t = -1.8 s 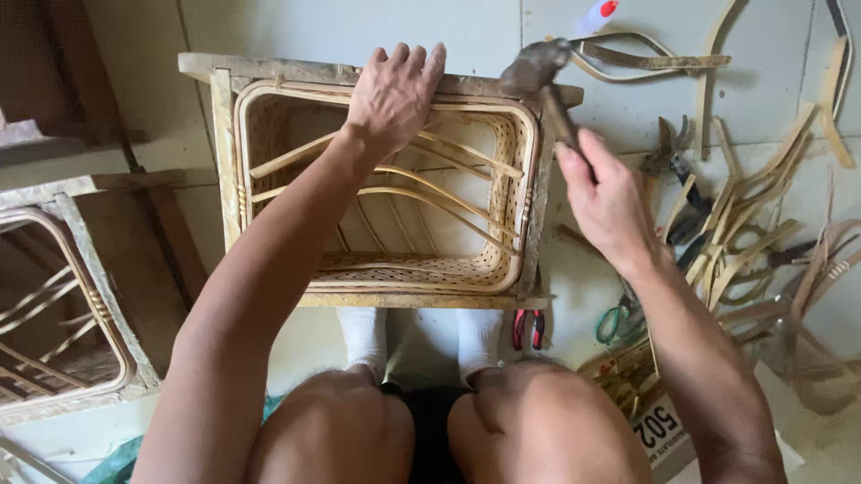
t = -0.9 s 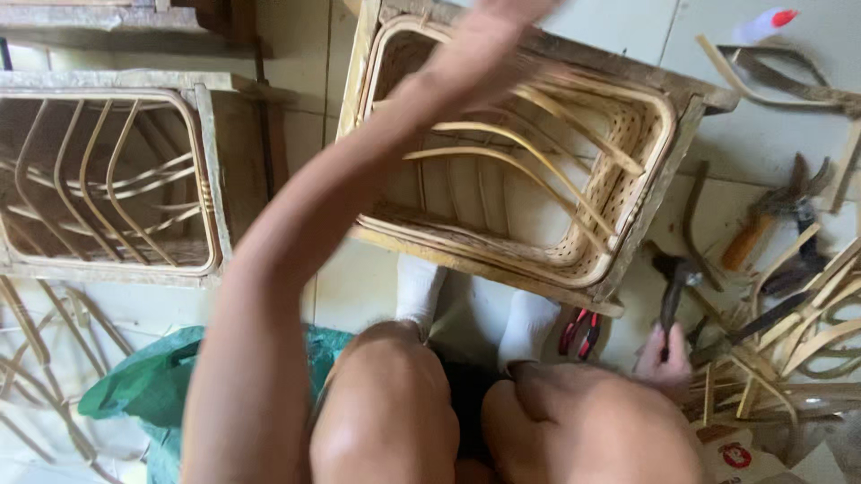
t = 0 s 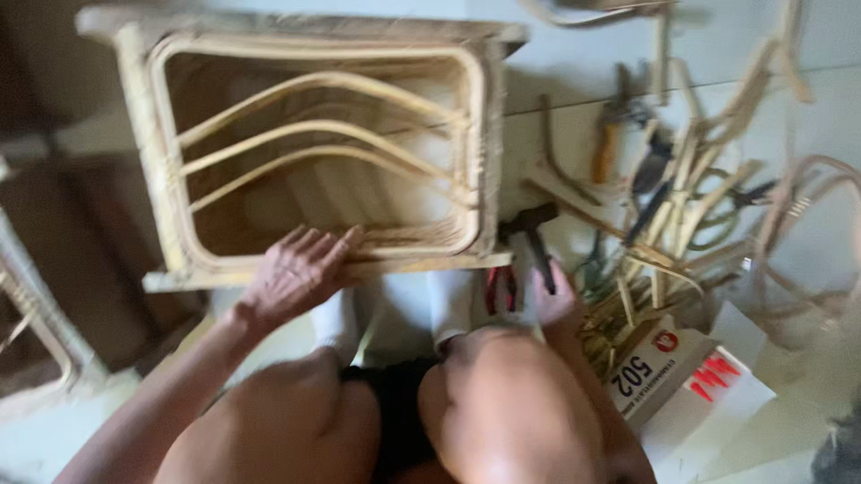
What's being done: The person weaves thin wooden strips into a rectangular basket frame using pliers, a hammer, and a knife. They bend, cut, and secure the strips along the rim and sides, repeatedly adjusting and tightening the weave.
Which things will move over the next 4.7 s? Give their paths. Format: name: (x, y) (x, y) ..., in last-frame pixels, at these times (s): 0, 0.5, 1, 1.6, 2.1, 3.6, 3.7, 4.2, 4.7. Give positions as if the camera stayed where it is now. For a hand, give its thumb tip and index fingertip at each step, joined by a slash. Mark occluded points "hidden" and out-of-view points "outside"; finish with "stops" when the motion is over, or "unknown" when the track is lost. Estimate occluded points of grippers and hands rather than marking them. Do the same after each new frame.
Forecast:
claw hammer with dark handle: (538, 249) (523, 230) stops
woven basket in wooden frame: (323, 151) (316, 155) (315, 148) (323, 150) (282, 116) (282, 116) (282, 116) (304, 142) (318, 142)
bent bamboo strip: (572, 21) (572, 21) outside (466, 150) (463, 143) (450, 145) stops
bent bamboo strip: hidden hidden hidden hidden hidden (549, 149) (465, 170) (405, 152) (410, 150)
left hand: (354, 278)/(350, 232) (360, 279)/(360, 233) (358, 262)/(375, 228) (379, 270)/(388, 240) (375, 176)/(392, 141) unknown
right hand: (537, 274)/(547, 262) (551, 131)/(555, 109) (571, 10)/(567, 18) (477, 90)/(479, 51) (445, 96)/(446, 63) (586, 31)/(570, 52) (485, 50)/(471, 56) (373, 69)/(375, 39) (374, 88)/(373, 62)

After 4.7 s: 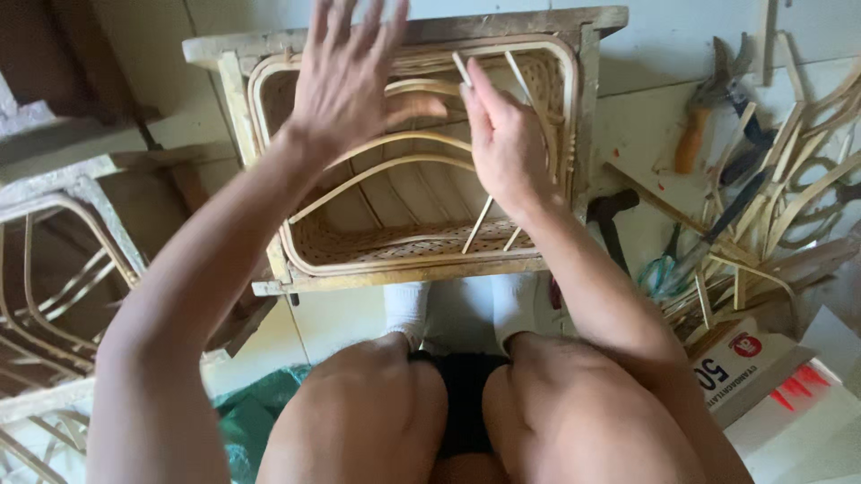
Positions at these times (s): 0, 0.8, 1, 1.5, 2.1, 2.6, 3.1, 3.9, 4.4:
claw hammer with dark handle: (611, 231) (611, 231) (611, 231) (615, 243) (602, 260) stops
red-handled pliers: (556, 292) (556, 292) (556, 292) (556, 292) (570, 280) (661, 263) (601, 127) (579, 118) (602, 137)
woven basket in wooden frame: (414, 155) (401, 152) (408, 156) (388, 153) (403, 151) stops
left hand: (437, 112)/(396, 17) (428, 70)/outside (430, 72)/(441, 0) (424, 60)/(447, 11) (402, 87)/(395, 66) (382, 40)/(374, 63) (384, 34)/(373, 59) (405, 31)/(387, 54) (348, 84)/(355, 83)
right hand: (470, 98)/(469, 70) (515, 143)/(540, 100) (680, 171)/(681, 162) (600, 255)/(616, 247) (556, 297)/(587, 274) (612, 298)/(605, 268) (609, 182)/(583, 165) (595, 167)/(565, 150) (606, 193)/(585, 164)

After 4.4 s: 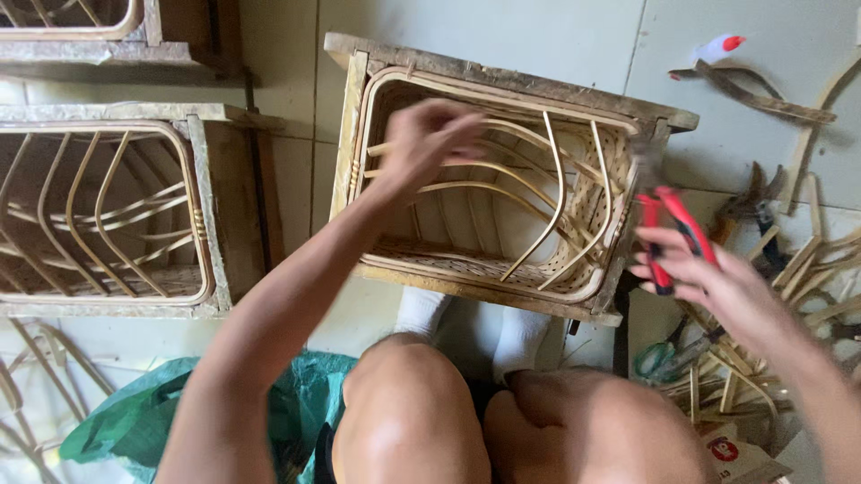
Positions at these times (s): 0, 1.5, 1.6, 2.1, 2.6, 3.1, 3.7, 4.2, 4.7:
red-handled pliers: (662, 215) (487, 139) (651, 116) (646, 217) stops
woven basket in wooden frame: (491, 186) (491, 186) (491, 186) (466, 197) (464, 199) (483, 190) (481, 192) (474, 190) (465, 195)
bent bamboo strip: (760, 104) (760, 104) (760, 104) (760, 104) (692, 93) (532, 184) (515, 196) (510, 195) (512, 206)
left hand: (464, 117)/(465, 118) (360, 124)/(352, 131) (357, 124)/(339, 139) (474, 130)/(459, 55) (493, 130)/(449, 89) (440, 291)/(447, 242) (431, 274)/(429, 254) (481, 120)/(469, 64) (485, 115)/(466, 80)
right hand: (661, 260)/(640, 234) (520, 191)/(508, 169) (634, 194)/(624, 177) (652, 248)/(663, 236) (674, 100)/(677, 95) (534, 136)/(542, 101) (506, 147)/(509, 121) (498, 148)/(506, 125) (499, 152)/(503, 130)

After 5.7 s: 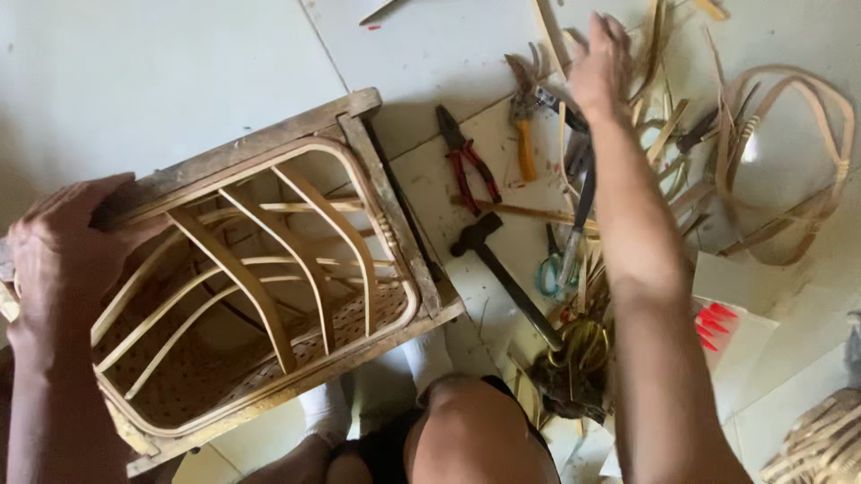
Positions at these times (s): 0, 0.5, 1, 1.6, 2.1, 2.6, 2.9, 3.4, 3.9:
woven basket in wooden frame: (249, 282) (228, 269) (244, 264) (243, 261) (267, 242) (253, 245) (243, 260) (215, 278) (218, 282)
bent bamboo strip: hidden hidden (242, 261) (245, 258) (252, 263) (240, 271) (235, 288) (187, 317) (187, 317)
bent bamboo strip: hidden hidden hidden hidden hidden hidden hidden (613, 91) (640, 30)
left hand: (145, 207)/(128, 186) (229, 421)/(189, 382) (253, 425)/(220, 406) (244, 424)/(212, 404) (95, 246)/(89, 218) (110, 256)/(130, 215) (112, 257)/(130, 228) (228, 442)/(196, 415) (248, 437)/(200, 403)
right hand: (575, 55)/(584, 31) outside/(645, 28) (136, 256)/(116, 242) (140, 268)/(108, 244) (139, 272)/(117, 240) (143, 275)/(114, 239) (171, 303)/(173, 257) (607, 74)/(606, 74) (618, 47)/(628, 44)

